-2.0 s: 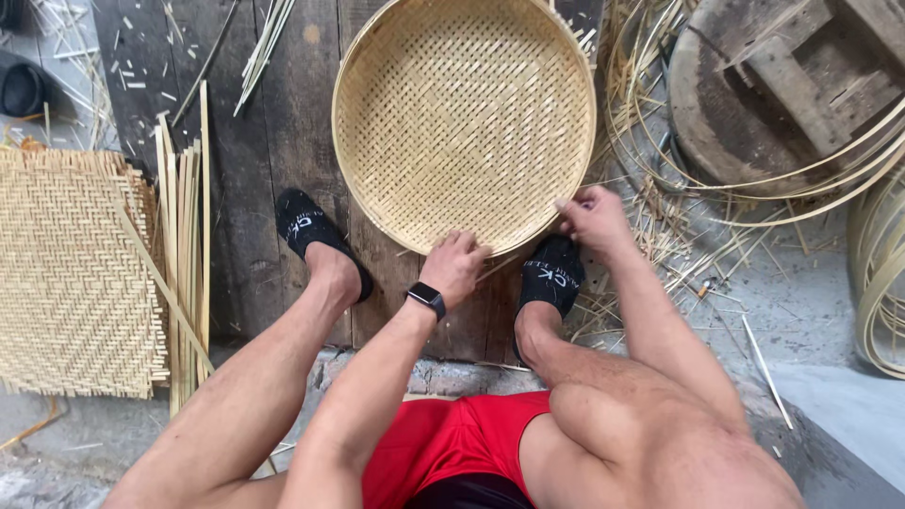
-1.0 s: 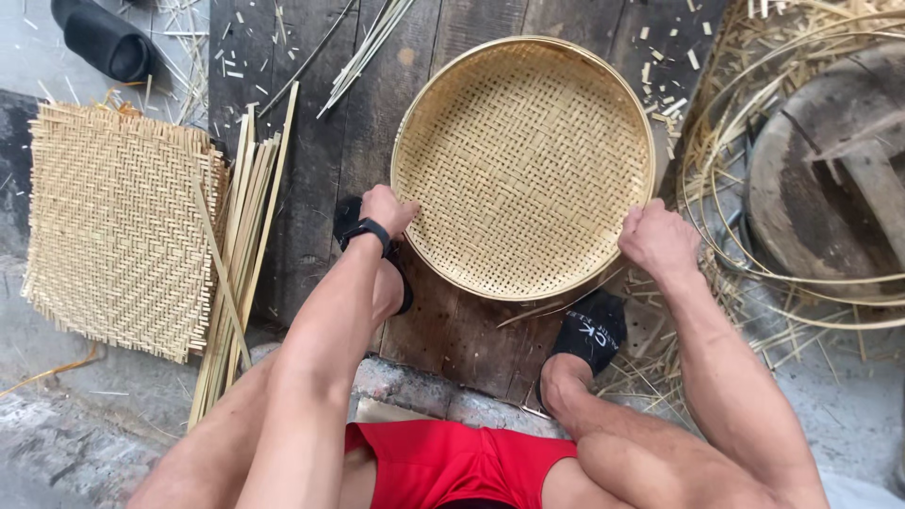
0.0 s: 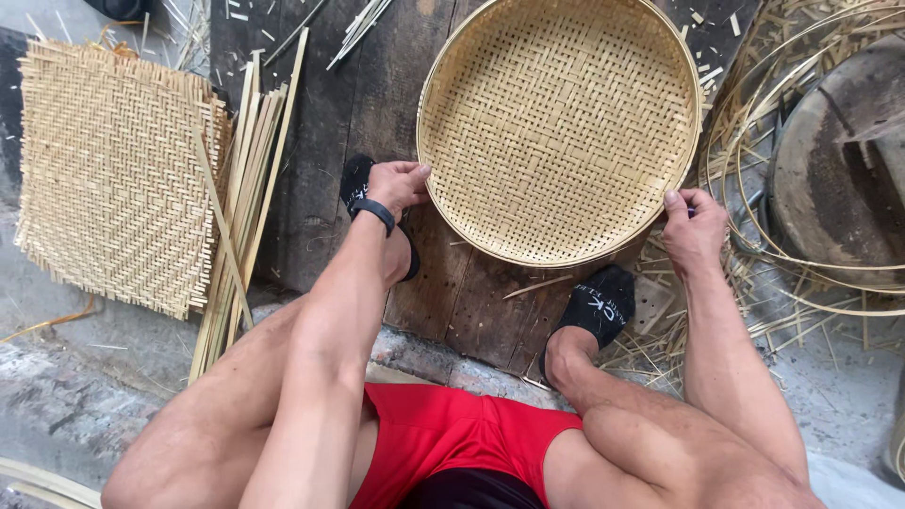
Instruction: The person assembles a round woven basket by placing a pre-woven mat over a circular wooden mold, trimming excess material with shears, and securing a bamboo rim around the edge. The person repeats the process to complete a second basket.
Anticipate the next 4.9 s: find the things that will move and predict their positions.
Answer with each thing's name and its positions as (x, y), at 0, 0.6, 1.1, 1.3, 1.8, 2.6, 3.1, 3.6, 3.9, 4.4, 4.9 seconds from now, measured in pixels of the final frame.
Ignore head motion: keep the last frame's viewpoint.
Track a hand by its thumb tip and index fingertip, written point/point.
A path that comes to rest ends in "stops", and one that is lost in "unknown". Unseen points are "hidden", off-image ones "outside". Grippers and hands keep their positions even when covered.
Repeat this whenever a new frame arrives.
round woven bamboo basket: (559, 124) (544, 135) (545, 125) (547, 124) (560, 122) (560, 119) outside outside outside stops
bunch of thin bamboo hoops: (820, 163) (820, 163) (820, 163) (820, 163) (820, 163) (820, 163) (820, 163) (820, 163) (820, 163) (857, 152) outside
small purple lighter: hidden hidden hidden hidden hidden (679, 240) (673, 254) (669, 267) (754, 339) (761, 349) (761, 349)
left hand: (430, 162)/(432, 165) (447, 216)/(453, 224) (467, 236)/(470, 239) (469, 234)/(473, 238) (544, 260)/(544, 252) (477, 199)/(432, 182) (441, 94)/(444, 83) (515, 160)/(520, 151) (408, 183)/(410, 180) (446, 207)/(446, 203) (458, 221)/(454, 214)
right hand: (667, 190)/(667, 198) (627, 233)/(631, 244) (607, 242)/(620, 247) (607, 240)/(618, 245) (594, 263)/(591, 262) (646, 219)/(675, 211) (659, 229)/(634, 228) (651, 251)/(660, 248) (736, 315)/(759, 322) (783, 274)/(774, 265) outside

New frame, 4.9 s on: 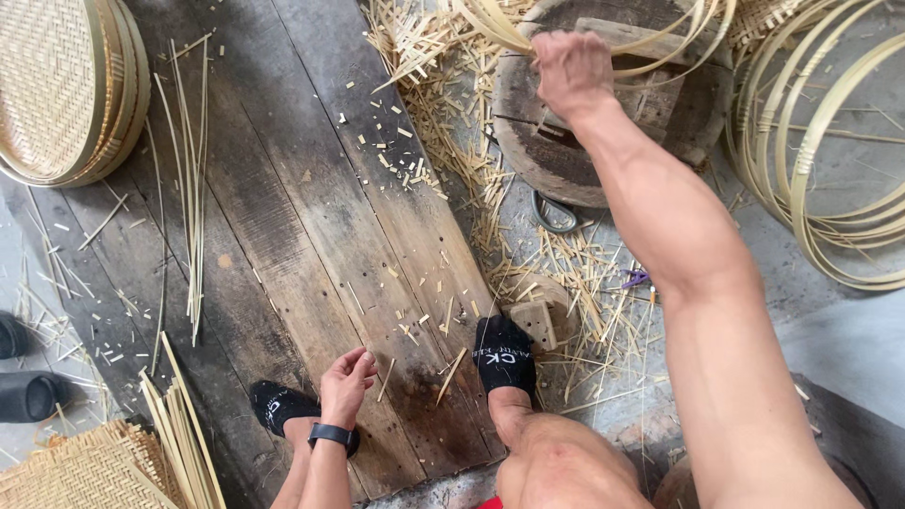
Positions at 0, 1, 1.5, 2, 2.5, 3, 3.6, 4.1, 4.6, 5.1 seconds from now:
round wooden mold: (622, 99) (622, 99) (615, 96) (412, 203) (347, 251) (297, 273) stops
square woven bamboo mat: (85, 474) (85, 474) (85, 474) (85, 474) (85, 474) (85, 474) outside outside (377, 250) (366, 240)
bunch of thin bamboo hoops: (594, 21) (435, 18) stops
bundle of flat bamboo strips: (181, 438) (181, 438) (181, 438) (181, 438) (181, 438) (161, 433) (163, 472) stops
left hand: (366, 355)/(365, 350) (387, 365)/(380, 358) (403, 348)/(396, 340) (307, 259)/(341, 247) (273, 297)/(267, 300) (206, 463)/(202, 474) (168, 497)/(157, 503) outside (407, 380)/(389, 346) (287, 317)/(281, 322)
right hand: (543, 40)/(542, 57) (534, 156)/(575, 101) (609, 144)/(621, 108) (548, 179)/(489, 181) (447, 183)/(450, 197) (499, 262)/(504, 270) (482, 263)/(489, 267) (497, 203)/(492, 216) (457, 203)/(467, 180) (389, 266)/(381, 211)

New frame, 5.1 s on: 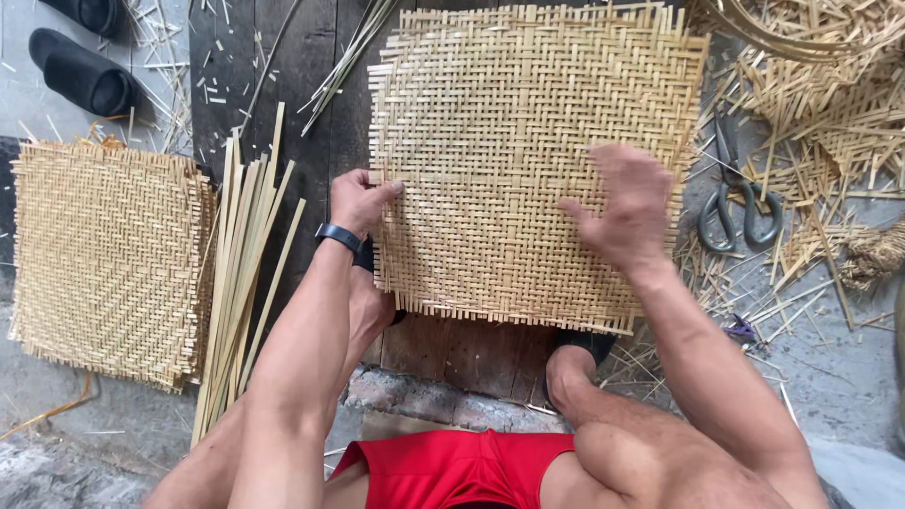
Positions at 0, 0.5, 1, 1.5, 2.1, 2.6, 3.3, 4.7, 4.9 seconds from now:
square woven bamboo mat: (530, 163) (616, 213) (520, 166) (598, 200) (512, 185) (521, 200) stops
bamboo rim hoop: hidden hidden hidden hidden hidden outside outside (575, 100) (583, 112)
left hand: (401, 184)/(388, 184) (397, 269)/(369, 256) (400, 189)/(387, 180) (386, 261)/(362, 249) (399, 200)/(354, 154) (490, 289)/(468, 212) (487, 290)/(479, 237) (303, 119)/(347, 154) (297, 116)/(323, 173)
right hand: (555, 205)/(593, 149) (518, 235)/(530, 184) (516, 236)/(524, 187) (524, 243)/(530, 192) (501, 247)/(510, 198) outside outside outside/(859, 98) outside/(881, 158)

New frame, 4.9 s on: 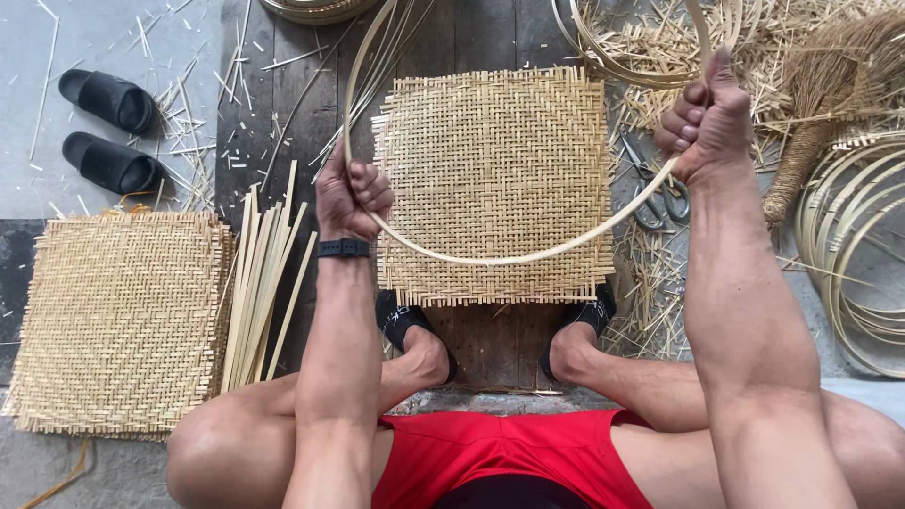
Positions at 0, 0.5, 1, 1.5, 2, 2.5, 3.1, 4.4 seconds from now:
bamboo rim hoop: (526, 102) (522, 201) (569, 211) (646, 241) (550, 135) (520, 123) (491, 136) (493, 192)
left hand: (329, 135)/(351, 169) (357, 149)/(372, 184) (475, 104)/(489, 136) (506, 115)/(516, 172) (338, 46)/(382, 77) (351, 154)/(384, 152) (345, 170)/(371, 179) (389, 203)/(377, 185)
right hand: (737, 47)/(706, 100) (639, 75)/(620, 108) (565, 96)/(592, 75) (539, 139)/(627, 125) (769, 18)/(724, 58) (683, 104)/(652, 109) (619, 147)/(620, 132) (594, 193)/(595, 175)

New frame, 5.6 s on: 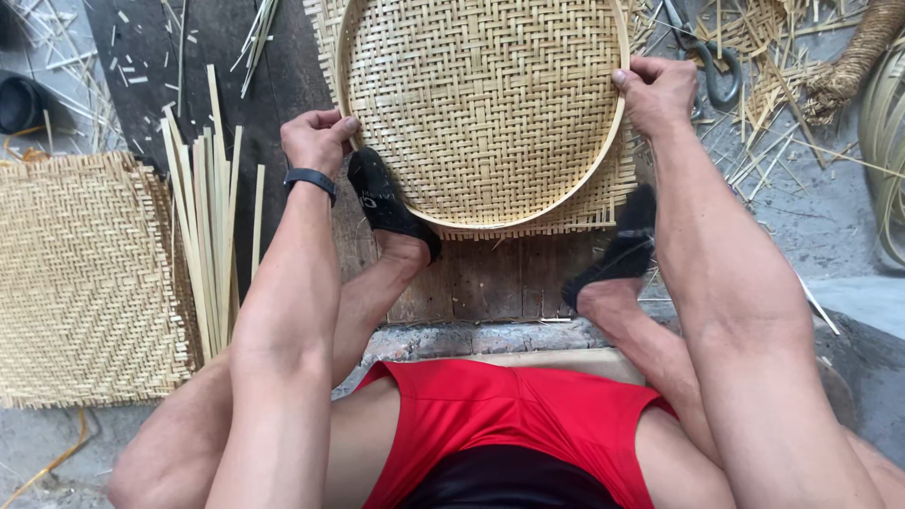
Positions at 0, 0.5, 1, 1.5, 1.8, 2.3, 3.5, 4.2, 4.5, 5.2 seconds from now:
square woven bamboo mat: (484, 92) (484, 92) (484, 92) (484, 92) (484, 92) (484, 92) (492, 90) (494, 94) (490, 72) (479, 76)
bamboo rim hoop: (484, 82) (485, 93) (483, 88) (482, 93) (481, 83) (487, 69) (490, 100) (492, 103) (496, 91) (495, 84)
left hand: (354, 114)/(345, 109) (352, 124)/(336, 116) (470, 217)/(475, 146) (482, 242)/(476, 176) (483, 236)/(476, 167) outside outside outside outside (331, 41)/(347, 61)
right hand: (616, 74)/(619, 58) (607, 78)/(627, 46) (508, 220)/(490, 141) (502, 227)/(486, 165) (502, 213)/(487, 156) (441, 227)/(458, 170) (613, 16)/(595, 59) outside/(599, 42) outside outside

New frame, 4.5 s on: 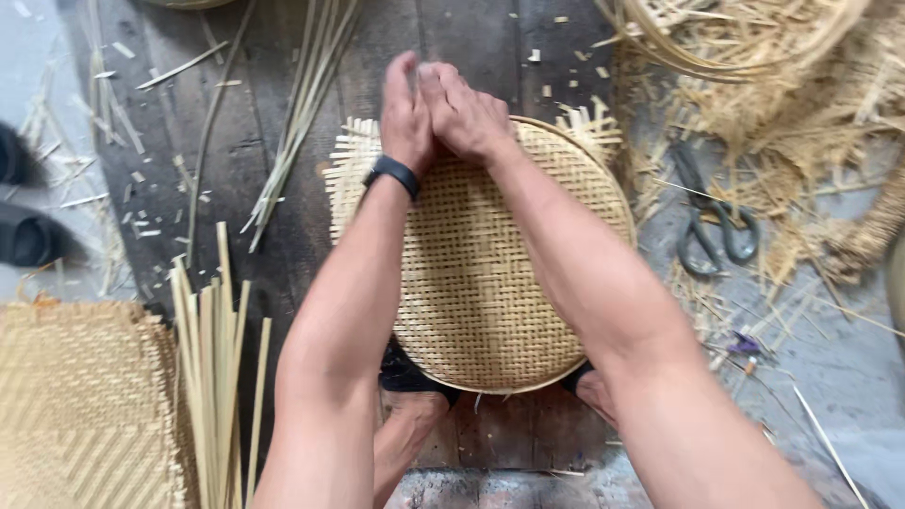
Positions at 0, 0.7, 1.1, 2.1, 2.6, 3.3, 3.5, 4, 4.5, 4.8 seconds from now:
square woven bamboo mat: (495, 254) (504, 242) (506, 235) (485, 196) (490, 218) (581, 354) (588, 355) (587, 361) (583, 372) (583, 362)
bamboo rim hoop: (502, 254) (500, 243) (505, 239) (486, 242) (493, 239) (506, 259) (507, 260) (507, 268) stops
left hand: (424, 61)/(409, 38) (338, 203)/(353, 208) (343, 196)/(368, 221) (408, 299)/(380, 283) (319, 217)/(352, 215) (412, 250)/(393, 242) (413, 255)/(382, 265) (501, 183)/(478, 119) (499, 194)/(490, 159) (503, 190)/(487, 144)
right hand: (428, 68)/(433, 66) (385, 132)/(439, 146) (394, 125)/(442, 120) (695, 297)/(697, 272) (683, 177)/(622, 177) (605, 235)/(616, 213) (595, 242)/(615, 228) (577, 217)/(607, 184) (567, 234)/(621, 234) (565, 226)/(608, 213)

